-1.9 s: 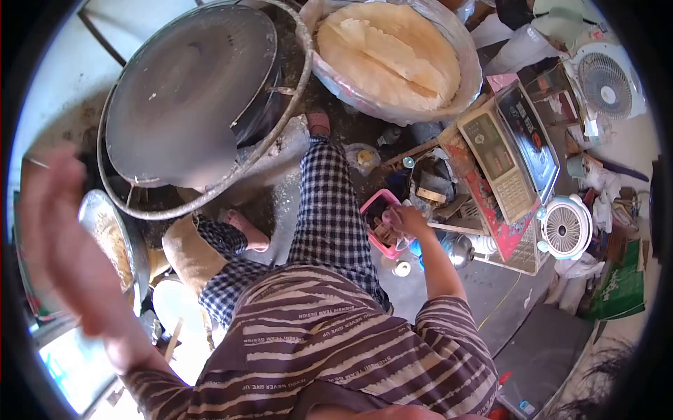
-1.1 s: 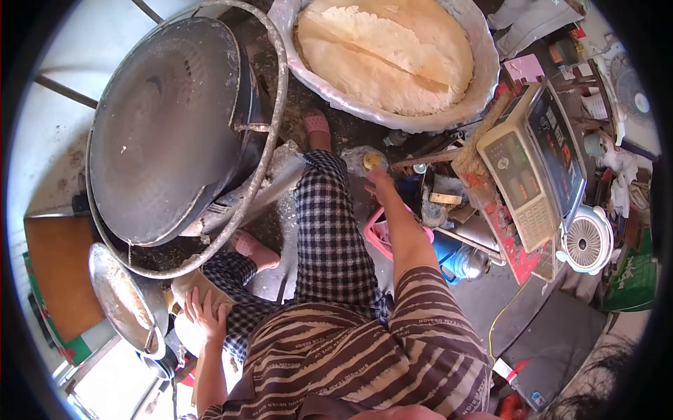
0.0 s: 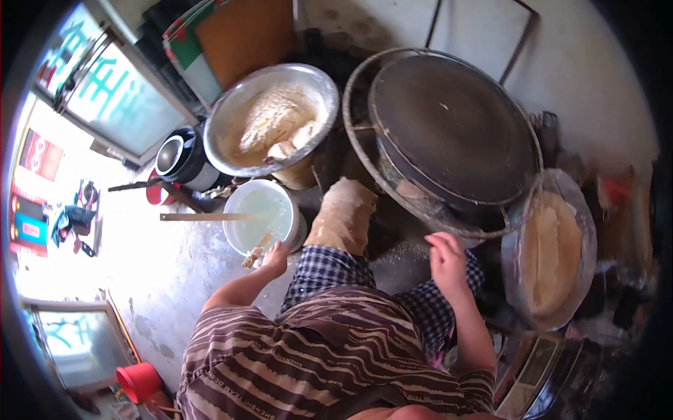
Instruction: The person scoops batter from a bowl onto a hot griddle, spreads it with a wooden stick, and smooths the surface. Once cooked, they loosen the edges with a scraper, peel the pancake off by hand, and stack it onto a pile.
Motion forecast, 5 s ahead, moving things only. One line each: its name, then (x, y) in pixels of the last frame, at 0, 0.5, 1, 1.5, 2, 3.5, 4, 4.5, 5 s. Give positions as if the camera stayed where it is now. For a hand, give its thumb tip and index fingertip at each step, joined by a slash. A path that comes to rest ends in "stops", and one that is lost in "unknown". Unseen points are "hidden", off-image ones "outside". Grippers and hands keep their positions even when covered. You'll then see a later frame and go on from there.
long wooden spreading stick with cloth-wrapped handle: (259, 250) (251, 237) (331, 242) (354, 209) (370, 199) (376, 156) (412, 165) (490, 238) (478, 233)
metal ladle: (271, 160) (271, 160) (277, 158) (281, 140) (282, 141) (298, 144) (278, 113) (440, 154) (450, 165)
left hand: (282, 260)/(287, 251) (253, 233)/(252, 227) (277, 152)/(287, 158) (264, 166)/(269, 147) (270, 164)/(270, 158) (284, 159)/(293, 159) (265, 148)/(273, 143) (388, 201)/(401, 179) (391, 186)/(414, 169)
right hand: (435, 250)/(432, 240) (320, 252)/(311, 241) (348, 268)/(345, 269) (416, 265)/(404, 240) (413, 259)/(403, 231) (396, 187)/(394, 165) (432, 227)/(436, 203) (490, 290)/(488, 286) (471, 289)/(478, 285)

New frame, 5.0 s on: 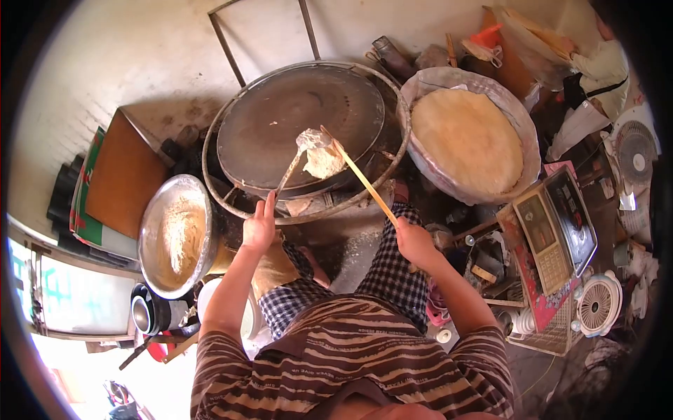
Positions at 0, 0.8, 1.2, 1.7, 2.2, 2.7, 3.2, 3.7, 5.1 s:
long wooden spreading stick with cloth-wrapped handle: (368, 186) (359, 182) (373, 178) (372, 163) (360, 165) (349, 180) (338, 189) (354, 184) (371, 188)
metal ladle: (293, 165) (193, 261) (194, 268) stops
left hand: (268, 217)/(270, 193) (199, 282)/(193, 277) (256, 219)/(262, 220) (269, 212)/(275, 213) (247, 203)/(251, 207) (259, 214)/(264, 218) (246, 208)/(254, 212) (252, 213)/(256, 216) (251, 213)/(262, 215)
right hand: (398, 231)/(401, 223) (391, 214)/(393, 212) (402, 217)/(407, 215) (396, 206)/(398, 204) (385, 206)/(390, 205) (386, 214)/(390, 213) (383, 221)/(384, 219) (397, 222)/(402, 220) (403, 222)/(404, 217)

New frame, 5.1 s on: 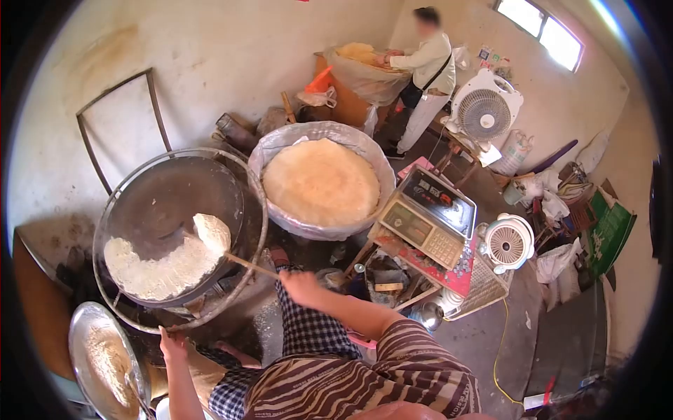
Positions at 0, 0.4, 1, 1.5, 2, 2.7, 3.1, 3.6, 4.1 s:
long wooden spreading stick with cloth-wrapped handle: (248, 265) (237, 282) (240, 252) (226, 270) (228, 271) (240, 249) (239, 246) (233, 247) (218, 277)
left hand: (159, 325)/(169, 325) (154, 325)/(161, 325) (165, 326)/(171, 328) (143, 323)/(149, 325) (166, 327)/(171, 328) (170, 327)/(176, 327) (149, 326)/(154, 328) (169, 326)/(177, 326) (152, 325)/(162, 326)
right hand: (288, 282)/(288, 277) (284, 293)/(285, 288) (278, 272)/(283, 270) (255, 292)/(259, 289) (273, 290)/(275, 287) (275, 272)/(280, 269) (275, 270)/(279, 269) (266, 274)/(270, 272) (271, 289)/(272, 285)

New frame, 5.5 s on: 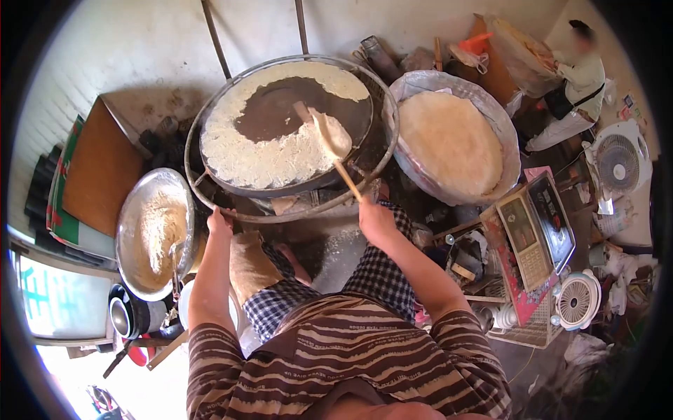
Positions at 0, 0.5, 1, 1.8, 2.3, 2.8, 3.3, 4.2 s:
long wooden spreading stick with cloth-wrapped handle: (342, 171) (350, 171) (343, 163) (345, 159) (323, 152) (328, 145) (323, 162) (320, 177)
left hand: (215, 205)/(222, 206) (225, 206)/(230, 209) (234, 211)/(242, 214) (230, 212)/(239, 214) (206, 202)/(213, 205) (243, 220)/(252, 224) (213, 209)/(220, 211) (215, 205)/(222, 209)
right hand: (365, 208)/(367, 207) (384, 207)/(387, 207) (369, 200)/(372, 199) (386, 198)/(388, 195) (348, 195)/(351, 193) (354, 188)/(358, 186) (351, 195)/(352, 192) (347, 197)/(347, 192)

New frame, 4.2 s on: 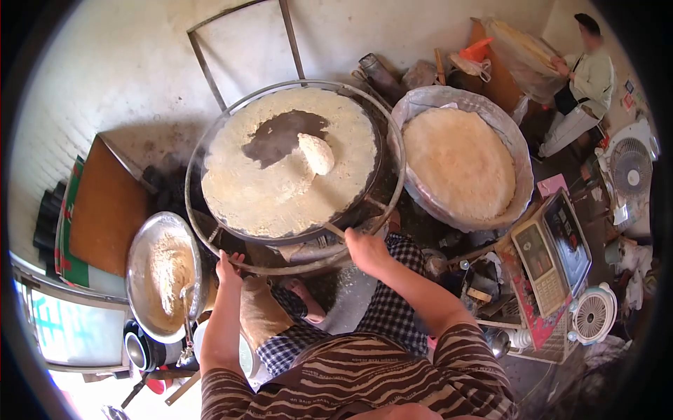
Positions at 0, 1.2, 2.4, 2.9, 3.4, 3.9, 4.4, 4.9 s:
long wooden spreading stick with cloth-wrapped handle: (324, 224) (352, 189) (346, 184) (335, 184) (305, 216) (344, 188) (316, 186) (313, 208)
left hand: (221, 250)/(229, 253) (248, 259)/(261, 264) (235, 255)/(241, 259) (267, 263)/(278, 267) (217, 247)/(224, 250) (238, 255)/(243, 258) (279, 252)/(256, 233) (210, 257)/(192, 241)
right hand: (354, 243)/(354, 238) (387, 222)/(389, 217) (380, 215)/(383, 215) (370, 218)/(373, 217) (361, 233)/(362, 231) (382, 212)/(384, 211) (354, 220)/(358, 220) (361, 226)/(364, 224)

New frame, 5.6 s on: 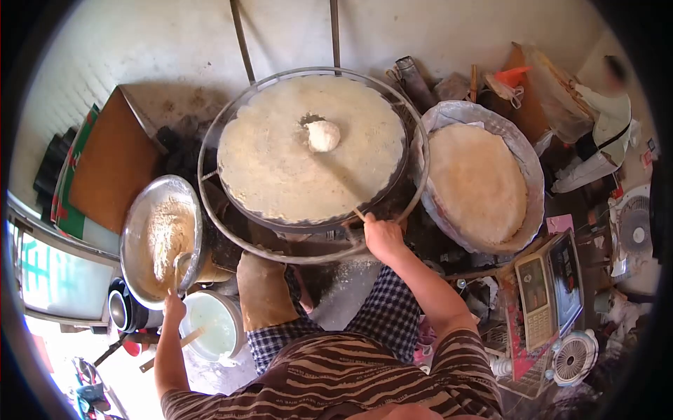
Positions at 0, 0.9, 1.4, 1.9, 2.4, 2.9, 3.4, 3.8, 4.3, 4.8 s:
long wooden spreading stick with cloth-wrapped handle: (344, 191) (338, 161) (335, 183) (325, 213) (292, 197) (387, 212) (390, 216) (339, 225) (313, 211) (332, 221)
metal ladle: (177, 275) (233, 150) (299, 156) (204, 181) (172, 269) (180, 284) stops
left hand: (178, 302)/(170, 291) (227, 199)/(232, 189) (322, 183)/(315, 179) (211, 202)/(216, 194) (172, 275)/(170, 280) (189, 288)/(198, 288) (232, 229)/(239, 232) (267, 247)/(272, 248) (266, 285)/(257, 267) (268, 289)/(257, 266)
right hand: (371, 226)/(373, 225) (366, 196)/(367, 196) (356, 224)/(361, 226) (358, 246)/(364, 247) (316, 229)/(318, 231) (411, 268)/(405, 267) (410, 254)/(412, 230) (365, 268)/(364, 243) (365, 247)/(339, 227) (359, 273)/(343, 243)

